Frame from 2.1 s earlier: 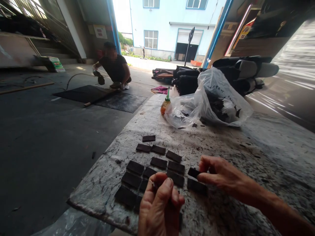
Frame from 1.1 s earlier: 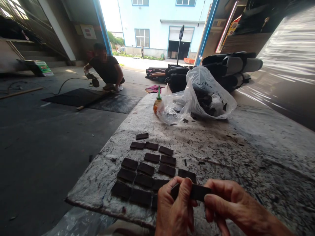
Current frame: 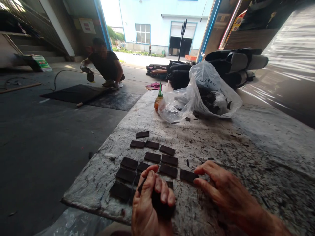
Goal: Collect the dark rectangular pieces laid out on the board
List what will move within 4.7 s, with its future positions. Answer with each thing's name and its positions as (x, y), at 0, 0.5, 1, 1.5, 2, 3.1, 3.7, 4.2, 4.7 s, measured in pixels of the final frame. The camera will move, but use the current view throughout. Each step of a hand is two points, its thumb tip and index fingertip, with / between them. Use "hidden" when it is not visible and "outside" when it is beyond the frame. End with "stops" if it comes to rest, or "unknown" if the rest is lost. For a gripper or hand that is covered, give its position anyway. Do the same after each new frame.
dark rectangular piece: (161, 202) (155, 207) (161, 199) hidden hidden hidden hidden hidden hidden
dark rectangular piece: (188, 176) (188, 177) (188, 181) (164, 202) (156, 206) hidden hidden hidden hidden
dark rectangular piece: (167, 149) (167, 149) (167, 149) (167, 149) (164, 151) (152, 200) (154, 202) hidden hidden
dark rectangular piece: (169, 160) (169, 160) (169, 160) (169, 160) (169, 160) (169, 160) (167, 161) (159, 187) (143, 197)
left hand: (152, 171)/(155, 168) (145, 175)/(148, 171) (149, 176)/(152, 171) (156, 172)/(160, 177) (148, 176)/(160, 178) (140, 178)/(140, 176) (141, 178)/(141, 175) (145, 175)/(146, 172) (132, 180)/(129, 176)
right hand: (198, 179)/(195, 177) (197, 181)/(196, 179) (186, 184)/(197, 186) (165, 151)/(166, 149) (163, 151)/(166, 152) (172, 163)/(175, 163) (172, 161)/(174, 163) (159, 167)/(161, 173) (171, 172)/(174, 175)

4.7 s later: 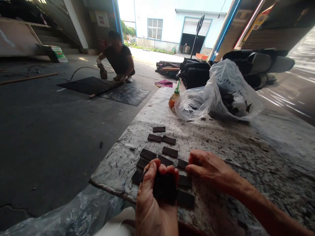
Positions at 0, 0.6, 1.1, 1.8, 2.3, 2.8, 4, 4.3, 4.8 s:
dark rectangular piece: (165, 186) (157, 184) (157, 184) (154, 184) (159, 185) hidden hidden hidden hidden
dark rectangular piece: (183, 165) (183, 165) (183, 165) (181, 166) (194, 166) (184, 175) (146, 187) (146, 188) (141, 190)
dark rectangular piece: (185, 181) (185, 181) (185, 181) (185, 181) (185, 181) (185, 181) (185, 181) (183, 190) (184, 195)
left hand: (156, 168)/(155, 164) (147, 168)/(146, 163) (144, 169)/(147, 164) (140, 169)/(142, 165) (149, 169)/(149, 163) (175, 164)/(173, 171) (143, 170)/(141, 168) (143, 170)/(140, 166) (137, 171)/(135, 170)
right hand: (189, 166)/(193, 169) (189, 164)/(190, 167) (187, 168)/(191, 169) (187, 165)/(189, 167) (188, 163)/(196, 162) (185, 183)/(186, 180) (189, 181)/(191, 184) (194, 193)/(197, 193) (193, 202)/(188, 199)

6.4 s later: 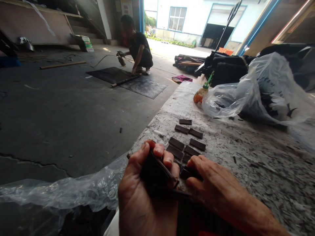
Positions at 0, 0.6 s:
dark rectangular piece: (157, 170) (145, 169)
dark rectangular piece: (188, 171) (200, 176)
dark rectangular piece: (187, 175) (200, 179)
left hand: (150, 149)/(150, 151) (141, 148)/(140, 150)
right hand: (196, 179)/(189, 168) (207, 188)/(210, 185)

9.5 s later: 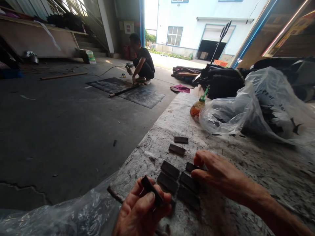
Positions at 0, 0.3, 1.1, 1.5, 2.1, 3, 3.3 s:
dark rectangular piece: (193, 168) (192, 168) (199, 179) (189, 180) (185, 180) (190, 193) (188, 192)
dark rectangular piece: (190, 182) (190, 182) (190, 182) (190, 182) (186, 185) (188, 196) (187, 197)
left hand: (162, 194)/(151, 182) (161, 192)/(152, 182) (158, 189)/(152, 183) (158, 189)/(153, 184) (156, 189)/(152, 185) (154, 187)/(152, 183) (153, 190)/(152, 184)
right hand: (198, 171)/(199, 169) (196, 169)/(198, 170) (200, 177)/(202, 173) (192, 183)/(190, 181) (191, 182)/(191, 181) (196, 198)/(191, 191) (193, 203)/(184, 193)

